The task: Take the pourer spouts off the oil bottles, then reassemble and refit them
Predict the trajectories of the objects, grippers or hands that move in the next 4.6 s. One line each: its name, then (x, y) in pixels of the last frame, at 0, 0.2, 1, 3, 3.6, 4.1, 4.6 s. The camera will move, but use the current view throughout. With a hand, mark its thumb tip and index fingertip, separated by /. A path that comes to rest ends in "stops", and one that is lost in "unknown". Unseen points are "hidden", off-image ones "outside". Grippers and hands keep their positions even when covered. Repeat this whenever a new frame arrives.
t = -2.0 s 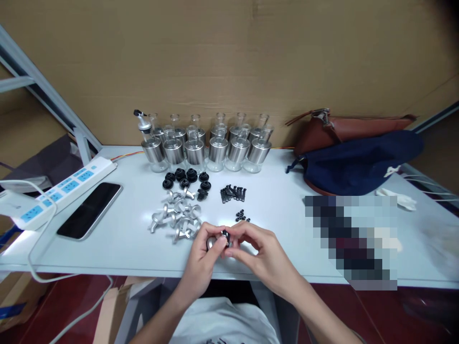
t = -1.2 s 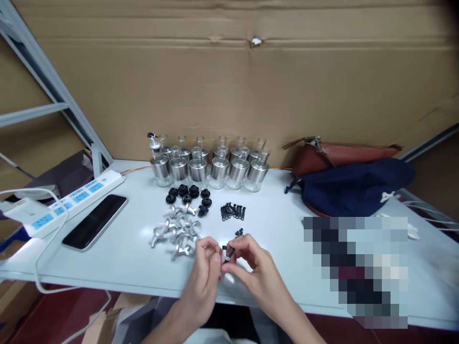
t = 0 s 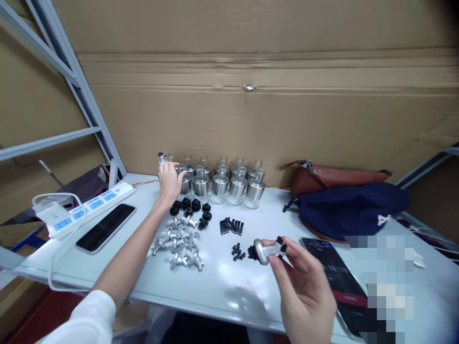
silver pourer spout with black lever and stopper: (266, 250) (297, 254) (235, 227) (185, 158) (183, 163) stops
glass oil bottle with steel sleeve: (184, 183) (177, 169) (225, 266) (186, 179) (185, 182) stops
silver pourer spout body: hidden hidden hidden hidden hidden (196, 258) (217, 255)
left hand: (184, 171)/(180, 166) (181, 161)/(171, 155) (233, 259)/(219, 225) (189, 164)/(183, 158) (187, 173)/(180, 162) (201, 223)/(202, 230) (213, 277)/(217, 259)
right hand: (276, 257)/(280, 243) (304, 263)/(306, 253) (234, 245)/(234, 227) unknown

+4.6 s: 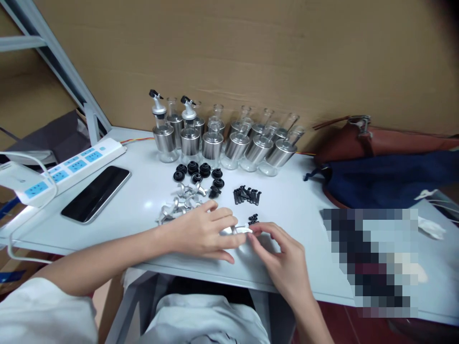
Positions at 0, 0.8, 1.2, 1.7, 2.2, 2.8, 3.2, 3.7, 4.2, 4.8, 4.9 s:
silver pourer spout body: (235, 230) (238, 230) (243, 227) (248, 230) (253, 237) (253, 238) (253, 241) (251, 233) (248, 235) (244, 238) (245, 238)
small black spout tip: hidden (265, 226) (258, 226) (263, 232) (269, 245) hidden hidden hidden hidden hidden hidden
black ribbed stopper: (214, 192) (214, 192) (214, 192) (214, 192) (214, 192) (214, 192) (214, 192) (230, 227) (237, 229) (235, 232) (235, 232)
left hand: (237, 260)/(239, 238) (240, 245)/(246, 231) (238, 240)/(247, 230) (235, 238)/(249, 237) (236, 240)/(256, 237) (227, 207)/(231, 198) (215, 199)/(217, 200) (226, 227)/(239, 218) (232, 233)/(237, 224) (236, 237)/(236, 227) (236, 238)/(236, 228)
right hand: (252, 233)/(250, 235) (269, 227)/(267, 228) (261, 230)/(256, 223) (265, 236)/(265, 237) (272, 242)/(255, 235) (266, 235)/(260, 236) (267, 239)/(261, 237) (260, 235)/(257, 233) (254, 242)/(254, 242) (253, 247)/(250, 248) (252, 246)/(250, 245)

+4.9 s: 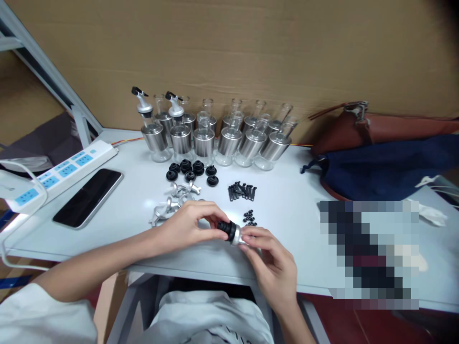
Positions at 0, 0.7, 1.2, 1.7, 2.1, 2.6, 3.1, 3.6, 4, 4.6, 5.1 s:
silver pourer spout body: (238, 235) (233, 243) (235, 243) (233, 249) (233, 258) (229, 267) (230, 257) (230, 240) (236, 234) (283, 242) (289, 252)
small black spout tip: hidden hidden hidden (230, 268) (231, 284) (228, 302) (231, 288) (233, 265) (253, 259) (284, 249) (309, 241)
black ribbed stopper: (227, 230) (224, 238) (226, 239) (235, 237) (234, 243) (229, 253) (229, 245) (229, 230) hidden hidden hidden
left hand: (228, 236)/(228, 226) (227, 246)/(229, 240) (228, 253)/(227, 233) (231, 249)/(239, 230) (233, 268)/(230, 238) (227, 282)/(219, 257) (227, 270)/(217, 254) (228, 248)/(212, 240) (216, 202)/(212, 193) (191, 123)/(181, 94) (206, 122)/(202, 117)
right hand: (244, 243)/(242, 243) (237, 245)/(230, 248) (232, 245)/(220, 252) (240, 248)/(241, 227) (235, 266)/(232, 245) (236, 276)/(232, 264) (239, 261)/(231, 262) (240, 246)/(227, 226) (243, 245)/(235, 233) (281, 251)/(273, 241) (280, 257)/(286, 253)

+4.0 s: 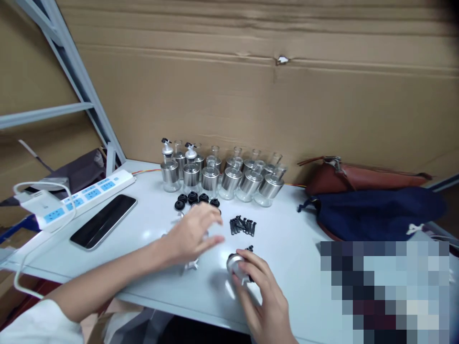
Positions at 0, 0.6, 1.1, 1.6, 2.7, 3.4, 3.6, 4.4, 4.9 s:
silver pourer spout body: (236, 266) (278, 277) (284, 287) (272, 275) (222, 229) (222, 239) (220, 239) (220, 243) (218, 242)
small black spout tip: (251, 291) (279, 283) (301, 277) (280, 258) (229, 220) (232, 230) (230, 229) (231, 234) (231, 236)
black plastic spout lever: hidden hidden hidden hidden (242, 223) (232, 242) (232, 242) (227, 243) (230, 246)
left hand: (220, 231)/(217, 224) (203, 164)/(198, 145) (214, 164)/(211, 160) (213, 166)/(212, 155) (212, 240)/(224, 233) (237, 259)/(221, 242) (237, 260)/(218, 241) (227, 250)/(216, 243) (235, 265)/(216, 245)
right hand: (243, 279)/(235, 264) (278, 288)/(269, 274) (278, 295)/(280, 286) (269, 283)/(277, 261) (242, 222)/(241, 226) (234, 233)/(241, 236) (233, 231)/(240, 236) (233, 244)/(238, 240) (234, 241)/(239, 238)

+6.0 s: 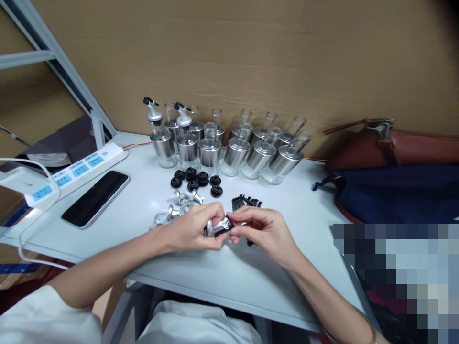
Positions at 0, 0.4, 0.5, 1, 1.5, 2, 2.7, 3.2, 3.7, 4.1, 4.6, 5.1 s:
silver pourer spout body: (216, 227) (216, 227) (216, 227) (214, 224) (216, 227) (215, 225) (215, 229) (215, 226) (214, 233) (217, 226) (230, 213) (262, 193)
small black spout tip: (229, 218) (228, 217) (228, 216) (226, 214) (228, 220) (227, 216) (229, 220) (229, 219) (228, 225) (230, 219) (247, 220) (284, 193)
black ribbed stopper: hidden hidden hidden hidden hidden hidden hidden hidden hidden hidden (218, 206) (247, 190)
black plastic spout lever: (223, 230) (225, 228) (225, 226) (227, 226) (225, 231) (225, 227) (225, 231) (226, 226) (222, 236) (224, 227) (237, 227) (272, 201)
left hand: (222, 234)/(211, 228) (230, 238)/(211, 228) (231, 241)/(211, 229) (234, 250)/(209, 229) (226, 235)/(211, 229) (231, 241)/(210, 225) (226, 237)/(211, 228) (224, 234)/(209, 224) (223, 240)/(209, 231) (222, 232)/(212, 225) (218, 182)/(202, 157) (212, 134)/(205, 121)
right hand: (230, 231)/(229, 220) (233, 224)/(236, 221) (232, 223)/(236, 219) (230, 221)/(231, 217) (229, 232)/(236, 224) (231, 225)/(236, 222) (228, 230)/(234, 226) (229, 229)/(237, 225) (227, 234)/(233, 232) (225, 231)/(235, 219) (237, 225)/(241, 217) (280, 193)/(282, 184)

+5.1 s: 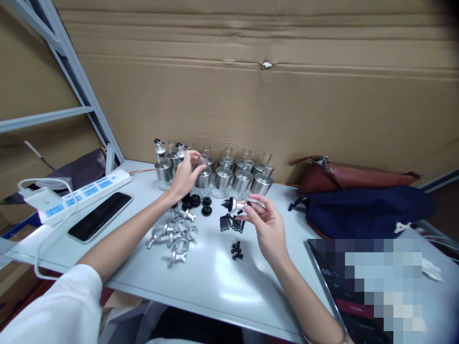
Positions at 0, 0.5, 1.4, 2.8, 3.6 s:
silver pourer spout body: (236, 205) (288, 239) (230, 251) (205, 147) (201, 156)
small black spout tip: (249, 204) (244, 213) (230, 235) (201, 138) (198, 149)
black ribbed stopper: (227, 204) (271, 235) (222, 263) (204, 155) (201, 165)
black plastic spout lever: (242, 211) (309, 237) (237, 237) (206, 139) (203, 151)
glass oil bottle with steel sleeve: (203, 177) (220, 267) (208, 268) (203, 174) (201, 180)
left hand: (204, 165)/(199, 156) (230, 263)/(227, 241) (229, 280)/(225, 248) (208, 158)/(199, 150) (195, 182)/(193, 170)
right hand: (248, 205)/(252, 200) (295, 235)/(298, 220) (232, 278)/(224, 257) outside/(307, 312) unknown

